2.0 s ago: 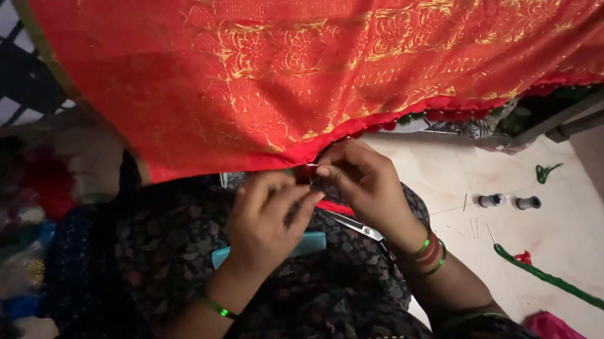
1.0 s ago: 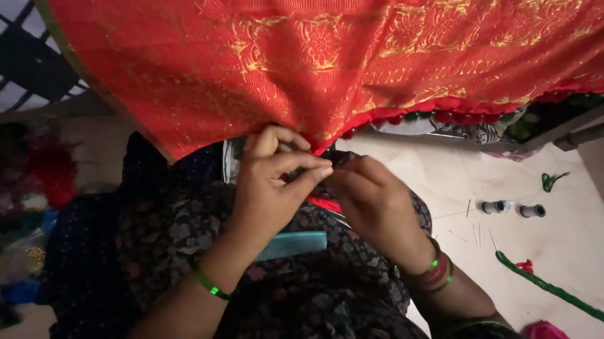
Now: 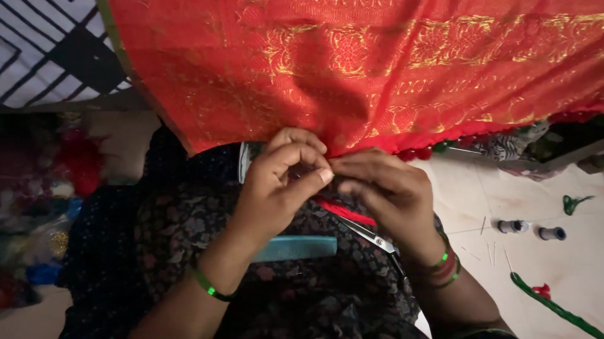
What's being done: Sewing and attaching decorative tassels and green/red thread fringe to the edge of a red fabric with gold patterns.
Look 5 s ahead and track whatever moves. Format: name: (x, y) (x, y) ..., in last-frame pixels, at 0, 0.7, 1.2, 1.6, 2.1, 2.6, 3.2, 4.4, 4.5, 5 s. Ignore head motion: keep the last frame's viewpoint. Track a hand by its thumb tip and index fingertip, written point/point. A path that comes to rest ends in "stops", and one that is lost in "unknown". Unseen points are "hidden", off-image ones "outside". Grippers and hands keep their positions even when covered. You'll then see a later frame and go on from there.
red fabric with gold patterns: (335, 64) (348, 67) (327, 62) (341, 63) (346, 71) (323, 72) (328, 67) (341, 70) (342, 72) (335, 74)
black-handled scissors: (379, 242) (379, 242) (379, 242) (379, 242) (403, 242) (398, 254) (399, 237) (425, 196) (420, 196) (418, 202)
sewing needle: hidden hidden hidden hidden (336, 131) (324, 158) hidden (326, 182) (326, 183) (323, 194)
left hand: (327, 174)/(322, 171) (309, 162)/(306, 164) (312, 176)/(309, 175) (312, 157)/(310, 157) (332, 142)/(328, 143) (317, 163)/(313, 163) (301, 163)/(304, 152) (317, 195)/(316, 198) (317, 196)/(316, 200) (310, 207)/(308, 207)
right hand: (355, 182)/(342, 169) (350, 170)/(360, 169) (343, 221)/(338, 214) (422, 306)/(407, 280) (427, 285)/(428, 265) (413, 316)/(419, 306) (422, 280)/(421, 257) (478, 236)/(496, 214) (474, 227)/(490, 211) (468, 231)/(486, 213)

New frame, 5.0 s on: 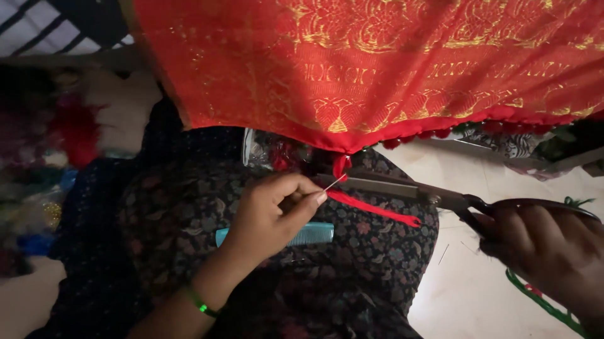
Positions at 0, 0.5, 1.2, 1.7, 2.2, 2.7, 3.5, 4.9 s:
red fabric with gold patterns: (349, 58) (333, 75) (333, 75) (333, 75) (333, 75) (333, 75) (333, 75) (364, 54)
black-handled scissors: (434, 198) (403, 218) (367, 255) stops
blue comb: (297, 234) (297, 234) (297, 234) (297, 234) (297, 234) (297, 234) (297, 234) (375, 199)
left hand: (320, 196)/(318, 196) (299, 208)/(304, 200) (349, 214)/(344, 213) (292, 199)/(285, 194) (258, 203)/(250, 195) (267, 211)/(260, 202) (310, 149)/(306, 114) (337, 146)/(342, 141)
right hand: (481, 230)/(502, 213) (450, 260)/(452, 238) (406, 227)/(402, 213) (472, 248)/(474, 246) (477, 222)/(502, 227) (433, 230)/(450, 214) (417, 205)/(411, 197) (371, 204)/(366, 187)

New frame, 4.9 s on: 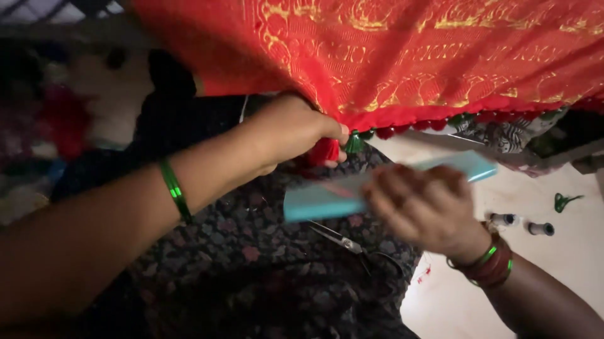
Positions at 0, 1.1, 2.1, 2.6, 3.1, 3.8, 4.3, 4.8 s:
red fabric with gold patterns: (368, 49) (326, 66) (355, 57) (340, 49) (340, 51) (334, 73) stops
black-handled scissors: (349, 245) (399, 263) (404, 149) (382, 238) (346, 247) stops
blue comb: (377, 188) (307, 249) stops
red thread bundle: (360, 196) (360, 196) (360, 196) (360, 196) (360, 196) (388, 186) (413, 160) (497, 200)
left hand: (344, 134)/(348, 130) (343, 137)/(331, 111) (327, 136)/(336, 141) (330, 128)/(327, 99) (343, 110)/(348, 106) (376, 202)/(376, 168) (271, 138)/(277, 131) (251, 114)/(246, 103)
right hand: (375, 192)/(372, 174) (424, 291)/(419, 266) (435, 210)/(462, 183) (403, 262)/(398, 244) (396, 260)/(384, 238) (426, 196)/(427, 194) (489, 171)/(501, 167) (485, 167)/(494, 165)

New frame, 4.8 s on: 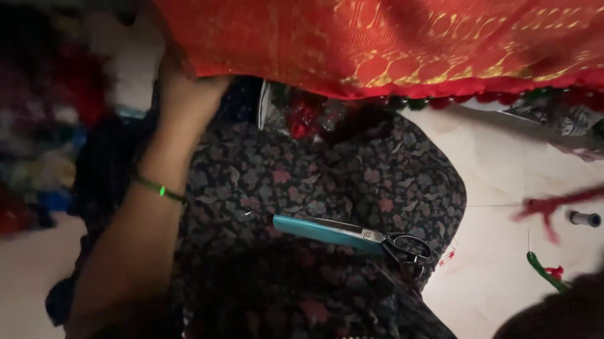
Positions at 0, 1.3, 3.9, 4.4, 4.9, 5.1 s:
red fabric with gold patterns: (368, 40) (398, 11) outside (440, 9) outside outside
left hand: (271, 93)/(265, 81) (351, 135)/(360, 140) (380, 126)/(385, 113) (384, 119)/(388, 111) (354, 119)/(362, 118) (346, 127)/(351, 121)
right hand: (545, 164)/(558, 162) (362, 149)/(362, 139) outside outside outside (459, 97)/(442, 109)

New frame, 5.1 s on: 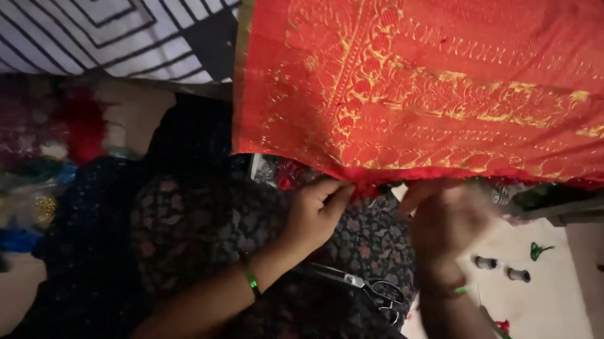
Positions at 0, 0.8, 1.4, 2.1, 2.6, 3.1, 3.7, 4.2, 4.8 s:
red fabric with gold patterns: (406, 89) (413, 155) (415, 144) (418, 132) (405, 118) (407, 115) (412, 106) (409, 99) (403, 94)
blue comb: (316, 274) (316, 274) (366, 252) (444, 218) (418, 224) (439, 208) (443, 212) (337, 279) (412, 251)
left hand: (350, 189)/(354, 184) (371, 167)/(369, 158) (467, 170)/(457, 150) (380, 174)/(379, 171) (369, 172)/(370, 165) (365, 169)/(361, 173) (372, 173)/(373, 165) (361, 190)/(364, 190) (355, 191)/(359, 192)
right hand: (445, 177)/(432, 184) (340, 252)/(346, 248) (314, 239)/(318, 243) (419, 228)/(421, 207) (408, 227)/(394, 206) (405, 219)/(398, 203) (402, 226)/(396, 207) (347, 271)/(348, 247) (353, 203)/(350, 191)

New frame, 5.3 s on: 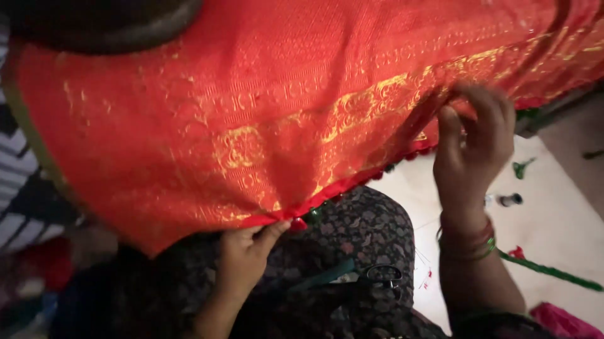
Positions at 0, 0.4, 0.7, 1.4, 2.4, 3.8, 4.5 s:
red fabric with gold patterns: (283, 113) (275, 116) (271, 96) (276, 97) (284, 109) (275, 124) (282, 133)
left hand: (286, 223)/(287, 215) (279, 214)/(281, 204) (252, 212)/(252, 207) (262, 207)/(264, 200) (275, 214)/(279, 210) (267, 212)/(275, 216) (291, 236)/(290, 209)
right hand: (448, 107)/(458, 86) (410, 96)/(432, 58) unknown

